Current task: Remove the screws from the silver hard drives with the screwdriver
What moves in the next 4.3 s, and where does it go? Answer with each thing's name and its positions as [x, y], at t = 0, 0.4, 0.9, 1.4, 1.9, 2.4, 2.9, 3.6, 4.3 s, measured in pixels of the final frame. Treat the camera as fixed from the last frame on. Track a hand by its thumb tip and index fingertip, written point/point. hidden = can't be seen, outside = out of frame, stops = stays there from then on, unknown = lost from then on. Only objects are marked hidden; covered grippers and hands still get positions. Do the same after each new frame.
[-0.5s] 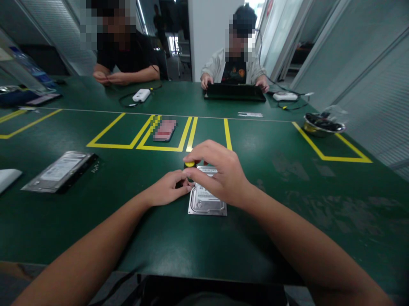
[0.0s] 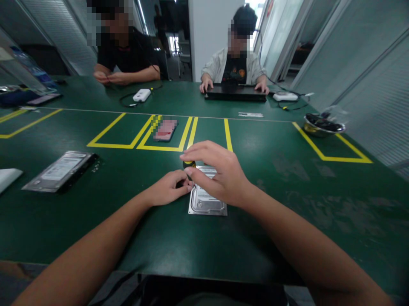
black and yellow screwdriver: [190, 168] [189, 168] [190, 167] [190, 168] [193, 164] [239, 149] [246, 176] [251, 174] [248, 172]
right hand: [191, 169]/[182, 162] [190, 169]/[181, 161] [189, 169]/[182, 158] [191, 170]/[181, 159] [194, 165]/[185, 152] [232, 154]/[230, 147] [249, 187]/[245, 188] [255, 189]/[255, 183] [251, 185]/[251, 177]

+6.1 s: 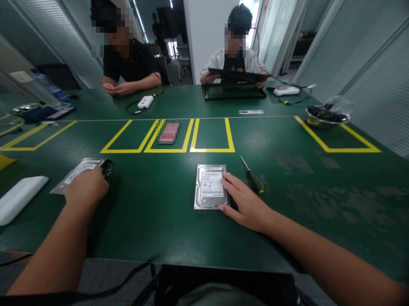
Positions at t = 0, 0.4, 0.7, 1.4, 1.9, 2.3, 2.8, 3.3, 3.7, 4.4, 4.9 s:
left hand: [107, 179]/[102, 176] [112, 179]/[108, 178] [109, 176]/[107, 177] [111, 170]/[105, 174] [150, 164]/[145, 172] [193, 167]/[194, 166] [209, 172]/[210, 172] [214, 177]/[216, 177] [222, 178]/[223, 180] [228, 182]/[228, 184] [228, 182]/[227, 185]
right hand: [222, 207]/[220, 182] [222, 207]/[220, 181] [222, 207]/[220, 182] [222, 207]/[222, 181] [222, 212]/[223, 183] [222, 212]/[223, 182] [221, 212]/[222, 183] [224, 211]/[226, 184] [226, 211]/[227, 186] [227, 212]/[227, 183] [228, 211]/[230, 181]

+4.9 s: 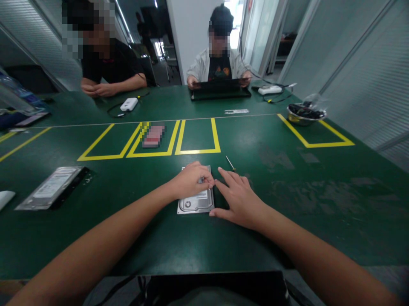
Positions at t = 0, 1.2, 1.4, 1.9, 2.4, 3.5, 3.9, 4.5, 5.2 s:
left hand: [212, 184]/[212, 187] [213, 184]/[209, 186] [213, 184]/[209, 185] [213, 184]/[209, 187] [213, 181]/[210, 187] [213, 183]/[210, 186] [211, 182]/[211, 186] [210, 182]/[211, 186] [211, 196]/[208, 184]
right hand: [212, 213]/[214, 182] [212, 213]/[213, 183] [212, 213]/[213, 184] [212, 213]/[213, 184] [213, 213]/[213, 185] [212, 213]/[213, 185] [212, 212]/[213, 186] [212, 212]/[213, 187] [232, 186]/[231, 186]

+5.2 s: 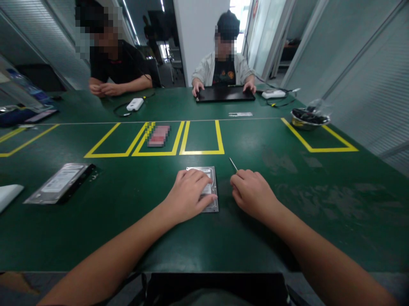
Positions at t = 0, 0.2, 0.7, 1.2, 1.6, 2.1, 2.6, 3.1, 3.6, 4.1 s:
black and yellow screwdriver: [236, 170] [237, 171] [240, 171] [245, 160] [231, 160] [225, 163] stops
left hand: [215, 196]/[212, 184] [219, 205]/[214, 187] [206, 218]/[214, 188] stops
right hand: [235, 187]/[235, 187] [241, 183]/[241, 178] [244, 180]/[245, 175] [250, 159]/[251, 153] [234, 156]/[239, 138] [227, 159]/[229, 141] [222, 163]/[225, 145] [223, 162]/[227, 145] [224, 161]/[225, 145] [222, 164]/[226, 150]

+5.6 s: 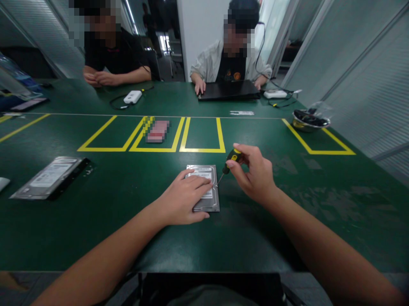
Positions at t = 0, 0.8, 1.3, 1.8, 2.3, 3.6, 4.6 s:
left hand: [208, 215]/[215, 187] [209, 215]/[215, 187] [209, 216]/[216, 187] [209, 216]/[216, 188] [210, 216]/[217, 190] [214, 194]/[215, 185] [214, 193]/[215, 184]
right hand: [229, 164]/[232, 147] [229, 165]/[225, 160] [233, 159]/[227, 164] [222, 157]/[227, 159] [230, 157]/[218, 160] [230, 157]/[225, 162] [229, 162]/[225, 167]

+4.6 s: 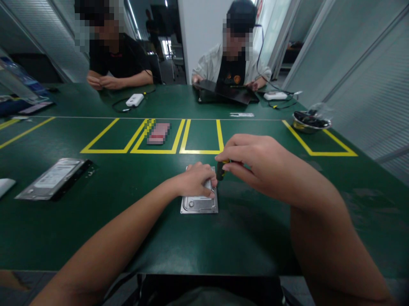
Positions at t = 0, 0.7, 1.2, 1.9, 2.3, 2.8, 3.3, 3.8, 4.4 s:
right hand: [226, 163]/[222, 168] [225, 162]/[217, 162] [220, 161]/[226, 158] [219, 160]/[227, 153] [226, 165]/[223, 162] [226, 163]/[218, 160] [226, 160]/[218, 158] [226, 160]/[217, 157] [230, 160]/[217, 162]

